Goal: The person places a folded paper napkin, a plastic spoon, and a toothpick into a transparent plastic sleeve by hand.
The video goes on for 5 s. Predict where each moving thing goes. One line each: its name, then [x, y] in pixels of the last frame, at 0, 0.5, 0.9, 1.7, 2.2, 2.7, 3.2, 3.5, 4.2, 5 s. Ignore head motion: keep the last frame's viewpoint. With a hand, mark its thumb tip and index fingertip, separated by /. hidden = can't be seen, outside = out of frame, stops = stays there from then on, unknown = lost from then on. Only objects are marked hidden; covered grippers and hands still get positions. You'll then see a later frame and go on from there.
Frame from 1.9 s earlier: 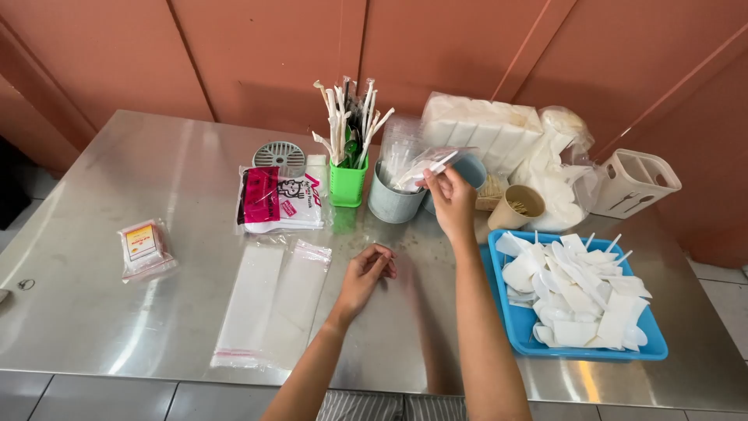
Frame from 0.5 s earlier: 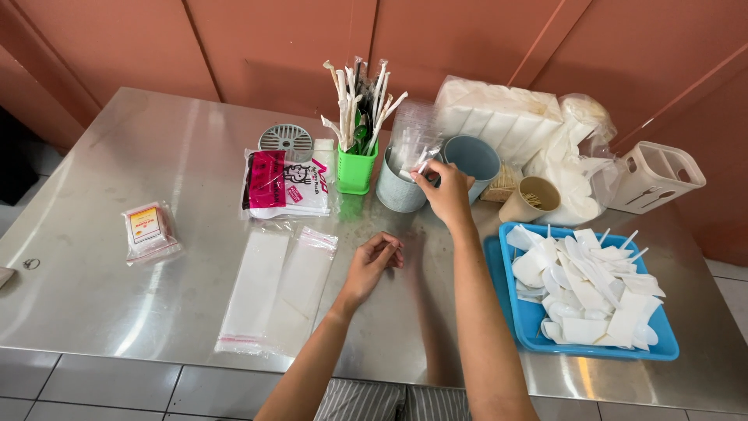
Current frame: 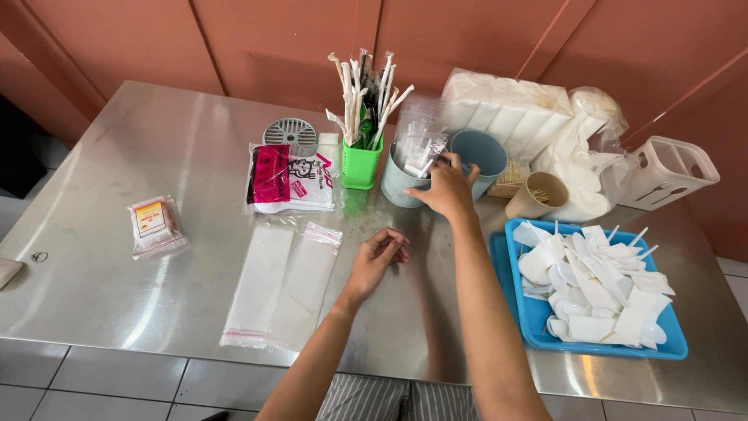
transparent plastic sleeve: hidden hidden hidden hidden hidden [278, 294] [275, 287] [302, 291] [416, 274] [431, 257]
left hand: [400, 239]/[408, 243] [400, 239]/[408, 243] [399, 238]/[408, 242] [390, 234]/[406, 244] [341, 268]/[339, 261] [298, 299]/[267, 276] [265, 279]/[265, 278] [305, 275]/[308, 271] [407, 257]/[412, 256] [399, 248]/[401, 247]
right hand: [407, 190]/[428, 172] [407, 193]/[426, 177] [411, 198]/[428, 183] [428, 248]/[417, 255] [426, 253]/[417, 260] [422, 254]/[414, 264] [421, 255]/[413, 264] [421, 254]/[412, 260] [442, 246]/[433, 247] [453, 253]/[450, 241]

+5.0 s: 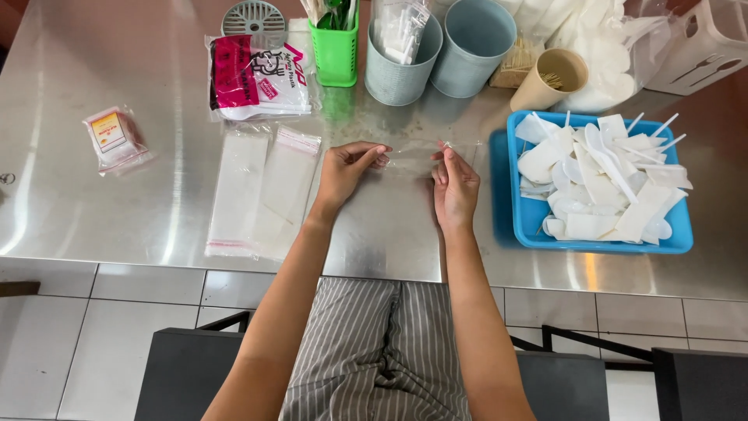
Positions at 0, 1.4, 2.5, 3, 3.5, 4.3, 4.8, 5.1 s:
transparent plastic sleeve: [421, 158] [395, 142] [400, 147] [385, 145] [393, 159] [392, 154] [380, 151] [384, 152]
left hand: [384, 149]/[387, 148] [355, 128]/[363, 138] [358, 133]/[370, 129] [357, 132]/[365, 131] [395, 155]/[394, 155] [373, 140]/[375, 158] [365, 136]/[365, 159] [366, 137]/[365, 161]
right hand: [447, 152]/[443, 140] [432, 164]/[432, 157] [456, 157]/[448, 139] [426, 159]/[446, 139] [422, 161]/[435, 148] [442, 157]/[441, 147] [492, 171]/[490, 164] [667, 213]/[672, 204]

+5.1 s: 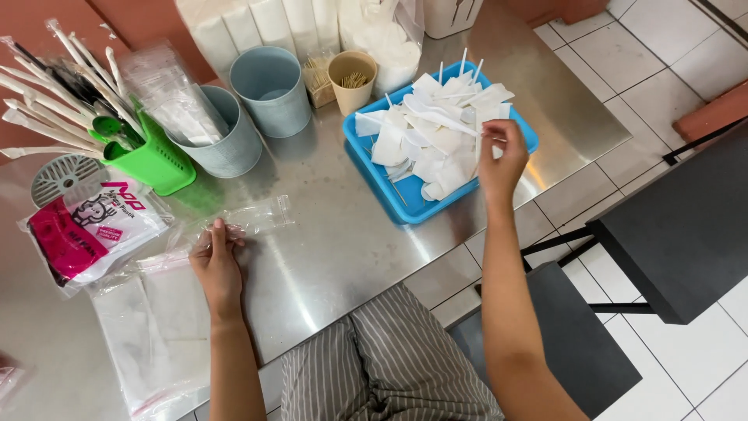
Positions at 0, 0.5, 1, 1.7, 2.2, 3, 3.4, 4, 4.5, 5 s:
transparent plastic sleeve: [243, 222] [240, 221] [237, 224] [219, 225] [234, 228] [231, 236] [238, 235] [229, 231] [238, 233] [238, 232]
folded white paper napkin: [492, 97] [491, 95] [482, 85] [296, 216] [289, 223] [287, 226] [291, 222] [291, 230] [293, 229] [280, 228]
left hand: [217, 221]/[231, 240] [218, 219]/[233, 236] [216, 222]/[231, 236] [207, 220]/[225, 235] [216, 222]/[234, 233] [232, 227]/[244, 235] [238, 229]/[246, 227] [249, 233]/[251, 226] [216, 227]/[236, 210] [182, 231]/[213, 212]
right hand: [489, 134]/[486, 126] [492, 116]/[486, 104] [479, 104]/[477, 86] [290, 213]/[292, 203] [282, 223]/[275, 214] [275, 226]/[274, 198] [280, 224]/[283, 201] [279, 235]/[291, 226] [281, 234]/[303, 226] [273, 237]/[279, 223]

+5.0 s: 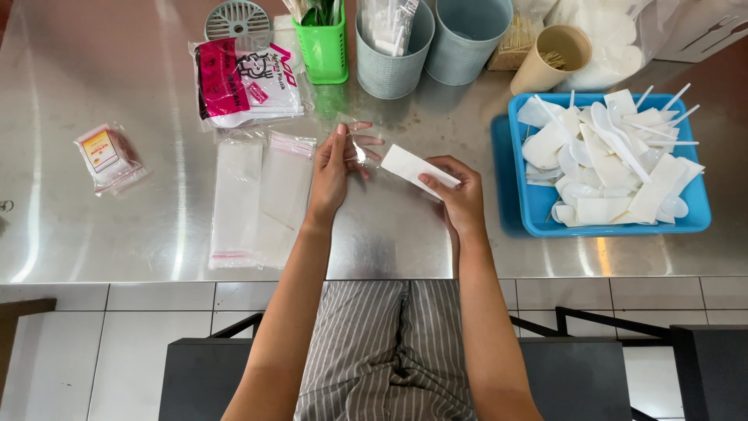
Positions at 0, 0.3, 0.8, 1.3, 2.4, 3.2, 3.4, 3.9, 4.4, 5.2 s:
transparent plastic sleeve: [383, 154] [387, 156] [388, 159] [386, 155] [393, 159] [393, 154] [386, 152] [377, 142] [366, 138] [362, 142]
folded white paper napkin: [418, 171] [419, 171] [418, 171] [412, 162] [404, 164] [388, 150] [381, 149] [375, 146] [369, 145] [364, 150]
left hand: [338, 126]/[369, 124] [346, 128]/[373, 125] [354, 134]/[381, 130] [382, 152]/[376, 131] [387, 157]/[386, 143] [367, 142]/[359, 127] [361, 136]/[342, 112] [371, 147]/[373, 123] [342, 123]/[381, 134] [377, 134]/[381, 138]
right hand: [413, 175]/[424, 166] [416, 174]/[426, 173] [419, 172]/[438, 175] [425, 167]/[434, 163] [423, 171]/[445, 172] [422, 167]/[426, 149] [416, 166]/[412, 149] [416, 166]/[406, 156] [407, 172]/[396, 160] [394, 179]/[378, 161]

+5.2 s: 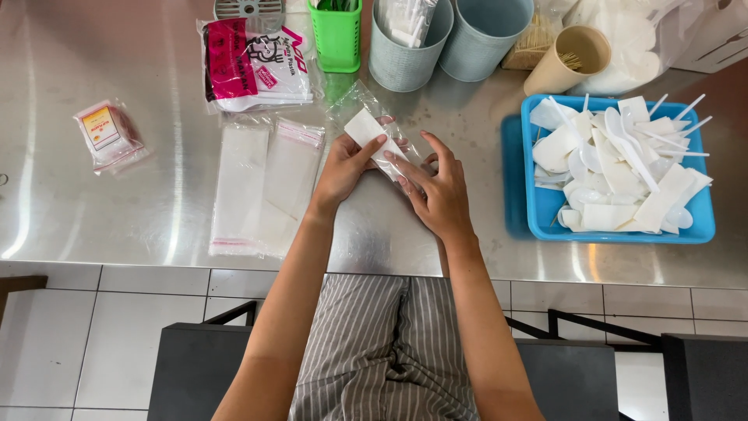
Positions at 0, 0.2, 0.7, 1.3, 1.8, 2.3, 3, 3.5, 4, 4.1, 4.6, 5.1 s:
folded white paper napkin: [375, 143] [373, 140] [374, 137] [372, 137] [370, 136] [377, 135] [376, 135] [379, 135] [366, 126] [365, 126] [365, 125] [367, 118]
left hand: [391, 127]/[393, 132] [402, 136]/[398, 135] [405, 142]/[403, 140] [383, 120]/[396, 131] [371, 115]/[391, 131] [366, 115]/[382, 117] [377, 117]/[389, 126] [383, 139]/[382, 147] [369, 131]/[374, 141] [367, 128]/[372, 139] [376, 120]/[382, 133] [394, 130]/[391, 136]
right hand: [404, 174]/[389, 155] [402, 176]/[389, 158] [401, 176]/[394, 158] [397, 177]/[387, 158] [401, 177]/[387, 154] [400, 178]/[389, 152] [400, 175]/[389, 151] [403, 173]/[390, 153] [413, 169]/[399, 148] [415, 171]/[410, 151] [386, 188]/[381, 157] [384, 185]/[381, 151]

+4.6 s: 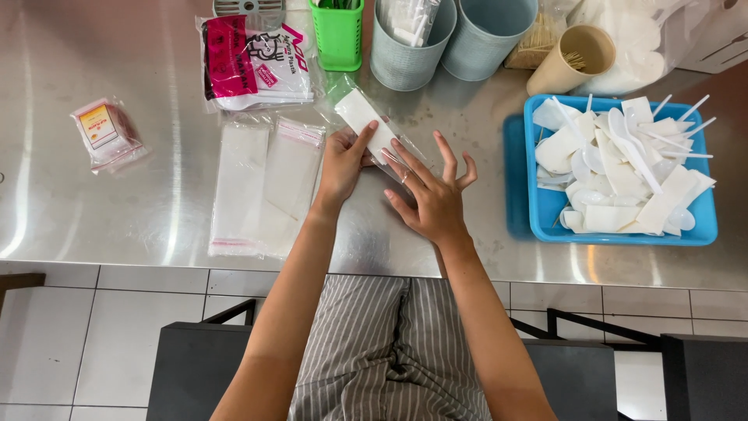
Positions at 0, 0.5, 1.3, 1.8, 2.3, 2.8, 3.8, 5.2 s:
transparent plastic sleeve: [374, 132] [378, 133] [379, 136] [379, 134] [384, 143] [378, 143] [369, 125] [367, 118]
folded white paper napkin: [367, 124] [370, 117] [369, 118] [364, 115] [367, 121] [366, 121] [353, 111] [340, 110]
white plastic spoon: hidden hidden hidden hidden hidden [614, 165] [472, 143] [422, 143]
left hand: [378, 119]/[383, 132] [396, 129]/[393, 135] [405, 133]/[404, 139] [377, 114]/[395, 132] [378, 118]/[390, 132] [374, 119]/[385, 132] [365, 107]/[384, 116] [358, 111]/[374, 116]
right hand: [388, 188]/[383, 157] [385, 184]/[383, 150] [386, 185]/[385, 157] [396, 182]/[387, 165] [501, 211]/[497, 201] [598, 166]/[607, 157] [487, 126]/[502, 131] [479, 147]/[452, 146]

